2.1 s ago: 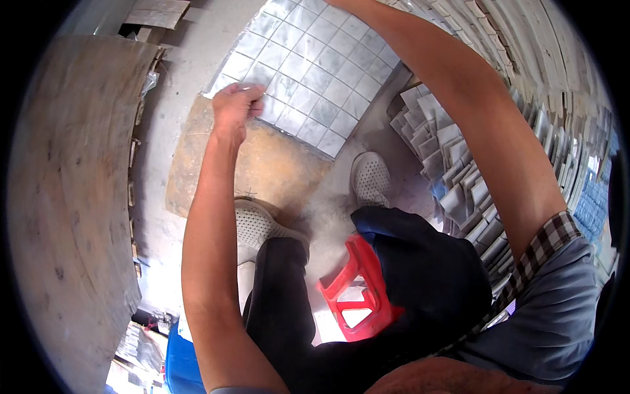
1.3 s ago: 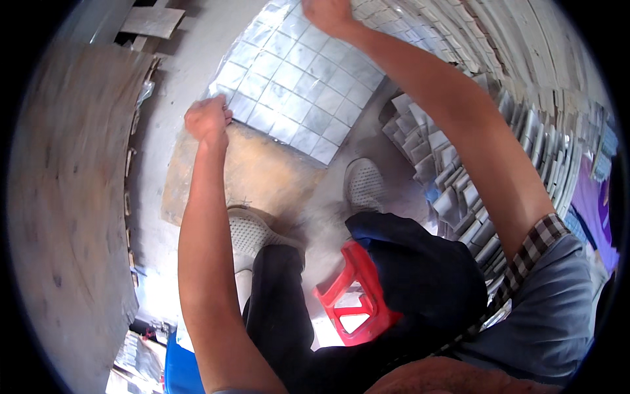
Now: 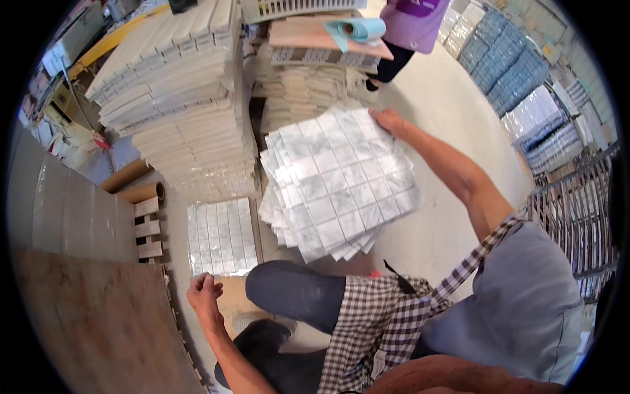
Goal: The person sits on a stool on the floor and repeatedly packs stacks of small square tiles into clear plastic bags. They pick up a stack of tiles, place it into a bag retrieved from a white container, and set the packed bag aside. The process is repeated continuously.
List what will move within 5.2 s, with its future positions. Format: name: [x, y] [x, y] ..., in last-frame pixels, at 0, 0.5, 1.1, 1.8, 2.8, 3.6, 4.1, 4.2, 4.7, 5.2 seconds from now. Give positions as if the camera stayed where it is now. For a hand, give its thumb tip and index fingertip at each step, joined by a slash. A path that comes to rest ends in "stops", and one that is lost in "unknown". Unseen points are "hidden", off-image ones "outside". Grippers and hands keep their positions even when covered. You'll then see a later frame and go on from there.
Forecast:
marble mosaic tile sheet: [346, 173] [354, 171] [367, 154] [166, 210] [225, 212] [225, 224] [229, 227] [230, 229] [232, 224] [234, 233]
left hand: [208, 277]/[209, 274] [221, 267]/[220, 264] [225, 257]/[221, 250] [210, 270]/[208, 264] [242, 240]/[248, 242] [241, 245]/[245, 246] [244, 246]/[247, 247] [244, 247]/[248, 248] [240, 255]/[241, 260] [239, 258]/[241, 258]
right hand: [369, 111]/[376, 122] [371, 104]/[374, 105] [407, 60]/[398, 62] [93, 127]/[110, 107] [195, 181]/[201, 167] [193, 196]/[199, 181] [200, 189]/[203, 182] [203, 187]/[206, 185] [241, 179]/[245, 175] [250, 185]/[252, 179]

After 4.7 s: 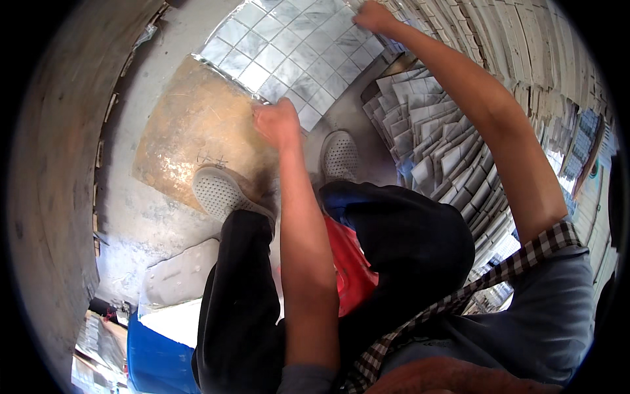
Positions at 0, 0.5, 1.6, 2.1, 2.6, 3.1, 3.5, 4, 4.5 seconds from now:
marble mosaic tile sheet: [293, 52] [281, 62] [287, 80] stops
clear plastic sheet: hidden hidden [209, 311] [209, 311] [209, 287] [210, 305] [223, 333] [226, 329] [232, 325]
left hand: [279, 106]/[268, 110] [274, 108]/[270, 106] outside [225, 278]/[210, 285] [205, 274]/[203, 277] [213, 293]/[213, 293] [217, 337]/[219, 337] [224, 347]/[222, 348] [232, 341]/[233, 343]
right hand: [352, 17]/[357, 16] [352, 31]/[357, 27] [309, 151]/[302, 136] [320, 101]/[311, 84] [341, 75]/[329, 60] [339, 66]/[324, 52] [310, 75]/[297, 63] [293, 62]/[281, 56] [286, 60]/[274, 53]

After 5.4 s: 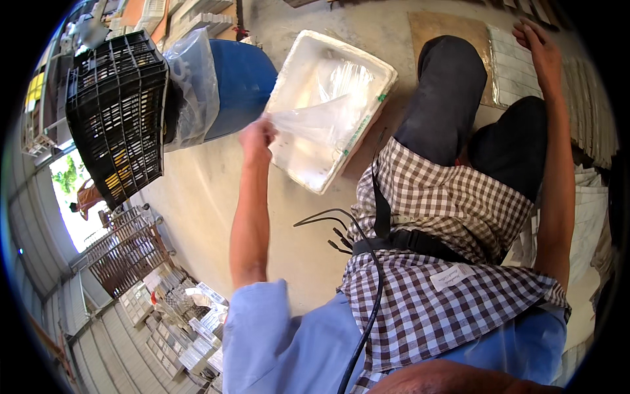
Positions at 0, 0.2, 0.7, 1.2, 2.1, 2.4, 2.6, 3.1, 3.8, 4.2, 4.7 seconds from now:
clear plastic sheet: [323, 114] [310, 123] [274, 135] [294, 135] [311, 126] [309, 129] [311, 128] [315, 123] [319, 122] [325, 97] [418, 55]
left hand: [268, 113]/[266, 123] [267, 113]/[264, 123] [250, 109]/[253, 116] [292, 121]/[288, 116] [289, 126]/[286, 127] [283, 127]/[280, 126] [289, 127]/[284, 125] [300, 136]/[294, 133] [280, 119]/[293, 115] [272, 153]/[277, 154] [298, 148]/[295, 147]
right hand: [526, 27]/[520, 19] [436, 29]/[430, 16] [312, 122]/[306, 108] [290, 93]/[302, 110] [301, 101]/[307, 92] [298, 126]/[289, 101] [303, 109]/[298, 97] [309, 91]/[310, 95] [305, 95]/[307, 105] [373, 27]/[363, 32] outside

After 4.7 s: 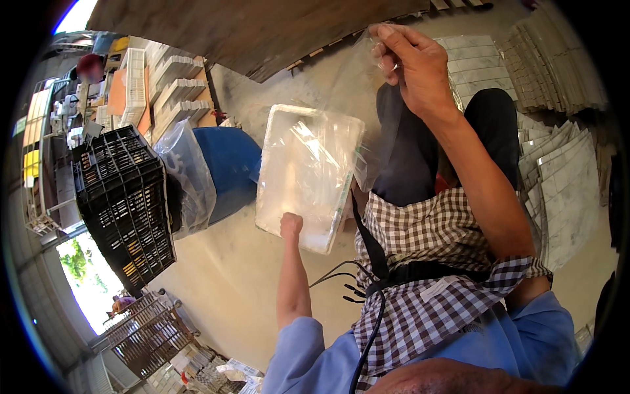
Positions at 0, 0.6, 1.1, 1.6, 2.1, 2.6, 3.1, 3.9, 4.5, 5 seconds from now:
clear plastic sheet: [364, 113] [417, 95] [470, 66] [484, 73] [490, 86] [501, 105] [490, 91] [475, 76] [474, 78] [486, 61]
left hand: [294, 216]/[292, 216] [422, 40]/[411, 5] [415, 19]/[415, 18] [459, 38]/[461, 39] [477, 76]/[475, 79] [492, 95]/[490, 96] [481, 81]/[480, 83] [442, 55]/[440, 58] [442, 55]/[425, 43] [465, 29]/[458, 14]
right hand: [385, 29]/[375, 32] [439, 5]/[419, 9] [518, 11]/[511, 10] [519, 53]/[520, 57] [518, 64]/[522, 72] [527, 81]/[529, 84] [519, 70]/[520, 72] [500, 46]/[500, 47] [502, 52]/[503, 48] [510, 63]/[509, 61]

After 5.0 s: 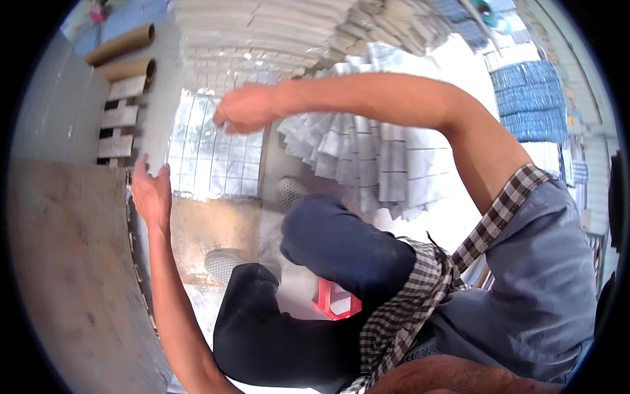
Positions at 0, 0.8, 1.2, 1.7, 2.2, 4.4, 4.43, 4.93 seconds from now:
marble mosaic tile sheet: [418, 128] [390, 101] [410, 93] [524, 102] [449, 43] [221, 129] [222, 129] [217, 130]
left hand: [165, 168]/[143, 158] [243, 166]/[231, 161] [254, 153]/[242, 145] [326, 136]/[307, 107] [312, 125]/[294, 107] [245, 154]/[247, 153] [245, 153]/[248, 153] [252, 162]/[245, 170]
right hand: [235, 128]/[232, 123] [425, 51]/[421, 55] [437, 45]/[435, 46] [560, 51]/[545, 39] unknown

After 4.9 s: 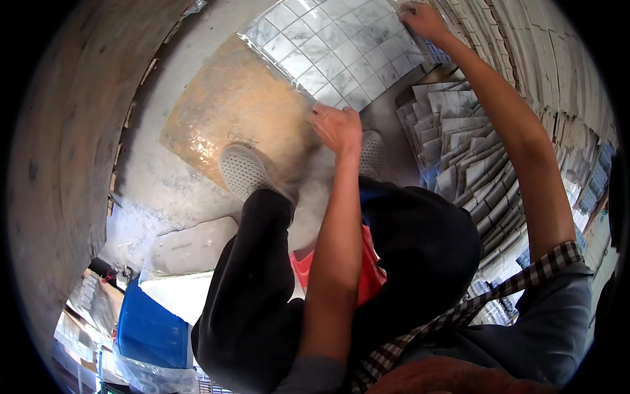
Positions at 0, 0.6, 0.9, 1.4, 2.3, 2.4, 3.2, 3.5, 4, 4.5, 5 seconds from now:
marble mosaic tile sheet: [335, 45] [334, 47] [336, 47] [339, 60] stops
clear plastic sheet: hidden hidden hidden hidden [214, 260] [214, 260] [214, 260] [218, 265] [206, 363] outside outside
left hand: [343, 111]/[326, 110] [334, 110]/[319, 104] [333, 110]/[321, 104] [297, 110]/[281, 92] [235, 257]/[219, 265] [231, 258]/[211, 266] [229, 279]/[216, 285] [223, 285]/[222, 282] [209, 373]/[208, 370] outside outside
right hand: [405, 12]/[404, 10] [403, 33]/[397, 17] [402, 35]/[398, 19] [317, 79]/[314, 75] [363, 167]/[356, 148] [363, 168]/[355, 147] [376, 128]/[364, 106] [376, 120]/[364, 99] [351, 130]/[333, 100] outside outside

